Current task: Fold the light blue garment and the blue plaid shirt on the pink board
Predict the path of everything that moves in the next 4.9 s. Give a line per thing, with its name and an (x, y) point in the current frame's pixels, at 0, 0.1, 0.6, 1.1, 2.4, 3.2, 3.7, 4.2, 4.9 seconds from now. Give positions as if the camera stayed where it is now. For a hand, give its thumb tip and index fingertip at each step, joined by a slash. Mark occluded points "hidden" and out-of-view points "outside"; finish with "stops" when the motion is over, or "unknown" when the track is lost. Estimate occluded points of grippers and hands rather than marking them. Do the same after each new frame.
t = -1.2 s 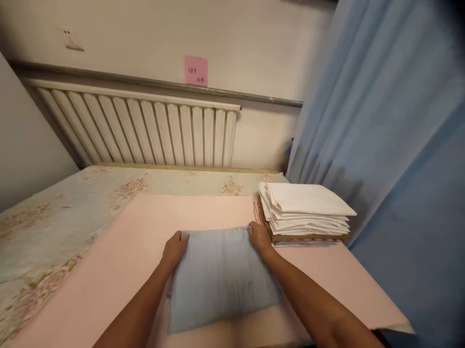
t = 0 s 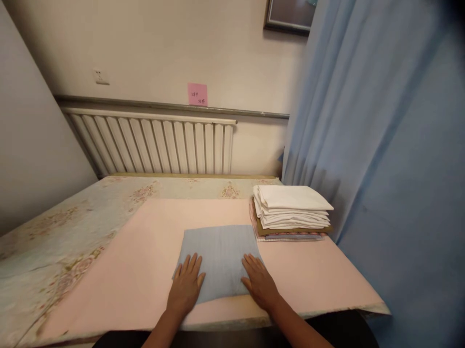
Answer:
light blue garment: (219, 260) (219, 260) (219, 260) (220, 261) (215, 270) stops
left hand: (203, 274)/(201, 258) (200, 277)/(200, 260) (195, 300)/(198, 276) (175, 296)/(188, 278) (195, 281)/(197, 280) (178, 278)/(173, 278) (183, 272)/(180, 269) (181, 265)/(182, 257) (217, 279)/(218, 263)
right hand: (246, 278)/(241, 260) (247, 280)/(242, 262) (254, 296)/(247, 271) (263, 285)/(250, 275) (253, 265)/(249, 268) (256, 268)/(254, 264) (255, 272)/(249, 264) (253, 266)/(248, 260) (229, 284)/(225, 268)

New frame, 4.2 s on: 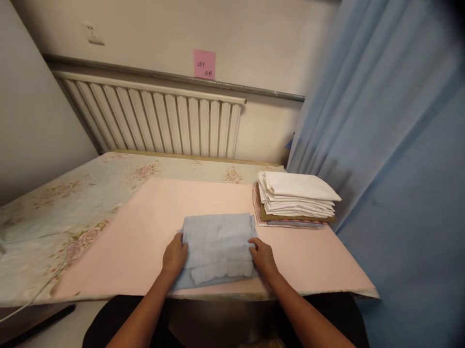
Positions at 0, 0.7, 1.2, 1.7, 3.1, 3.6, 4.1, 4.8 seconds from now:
light blue garment: (217, 248) (219, 247) (218, 249) (218, 250) (297, 165) (299, 182) (297, 179) (301, 182)
left hand: (184, 242)/(184, 235) (218, 257)/(220, 243) (193, 254)/(188, 243) (184, 250)/(178, 255) (274, 161)/(271, 156) (278, 176)/(275, 172) (273, 178)/(271, 176) (260, 185)/(258, 184)
right hand: (253, 248)/(249, 242) (230, 262)/(226, 248) (253, 257)/(253, 244) (256, 243)/(257, 253) (328, 158)/(327, 153) (323, 184)/(322, 181) (313, 166)/(313, 160) (287, 176)/(286, 173)

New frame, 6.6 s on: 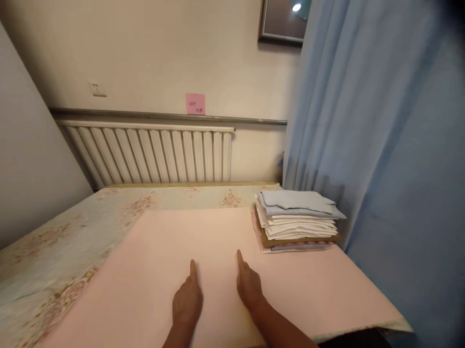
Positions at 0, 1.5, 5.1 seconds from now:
left hand: (192, 285)/(191, 263) (193, 284)/(192, 264) (197, 273)/(203, 268)
right hand: (245, 274)/(239, 252) (245, 274)/(241, 254) (258, 197)/(259, 199)

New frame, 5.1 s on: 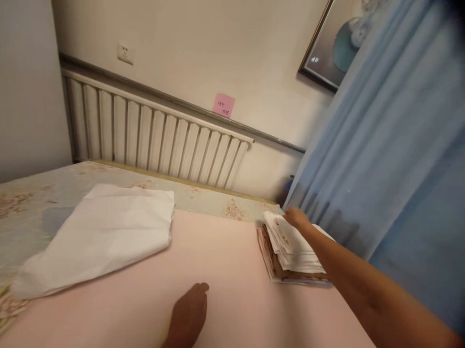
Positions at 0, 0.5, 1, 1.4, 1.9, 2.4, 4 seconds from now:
white garment with black trim: (291, 235) (254, 217) (218, 199) (126, 218) stops
white short-sleeved top: hidden hidden hidden (283, 235) (277, 226) (266, 210) (206, 237)
pale lavender-white shirt: hidden hidden hidden hidden hidden (306, 246) (258, 210)

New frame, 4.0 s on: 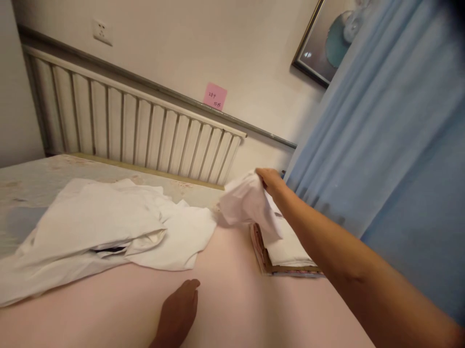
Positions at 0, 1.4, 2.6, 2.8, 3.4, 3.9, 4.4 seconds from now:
pale lavender-white shirt: (248, 205) (85, 238) stops
cream white garment: (287, 249) (256, 209) (155, 269) stops
plain white garment: hidden (288, 253) (288, 247) (281, 232) (126, 207) stops
small white garment: hidden hidden hidden hidden (279, 267) (263, 238) (246, 206)
right hand: (254, 170)/(255, 176) (256, 178)/(260, 182) (285, 225)/(286, 224) (275, 199)/(280, 204) (227, 188)/(228, 190) unknown

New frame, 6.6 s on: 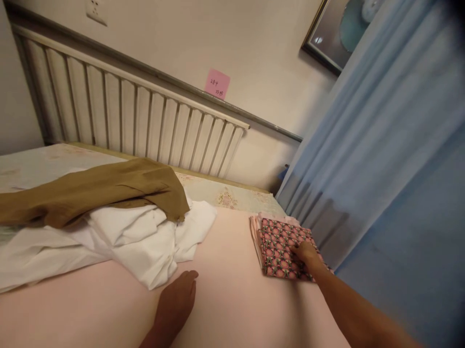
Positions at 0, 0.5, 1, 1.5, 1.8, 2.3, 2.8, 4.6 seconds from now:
white short-sleeved top: (197, 226) (197, 226) (197, 226) (197, 226) (197, 226) (197, 226) (197, 226) (157, 224)
pink floral patterned garment: (287, 249) (283, 231) (154, 157) (110, 200) stops
blue striped shirt: hidden (283, 291) (283, 291) (283, 291) (298, 286) (264, 250) (206, 189) (46, 290)
left hand: (190, 281)/(196, 275) (190, 282)/(197, 278) (189, 283)/(197, 279) (190, 282)/(196, 278) (191, 280)/(196, 274) (191, 280)/(196, 274) (189, 284)/(197, 279) (195, 293)/(196, 286)
right hand: (292, 248)/(294, 249) (286, 204)/(287, 210) (203, 131)/(208, 134) (287, 252)/(290, 255) (302, 288)/(302, 283) unknown

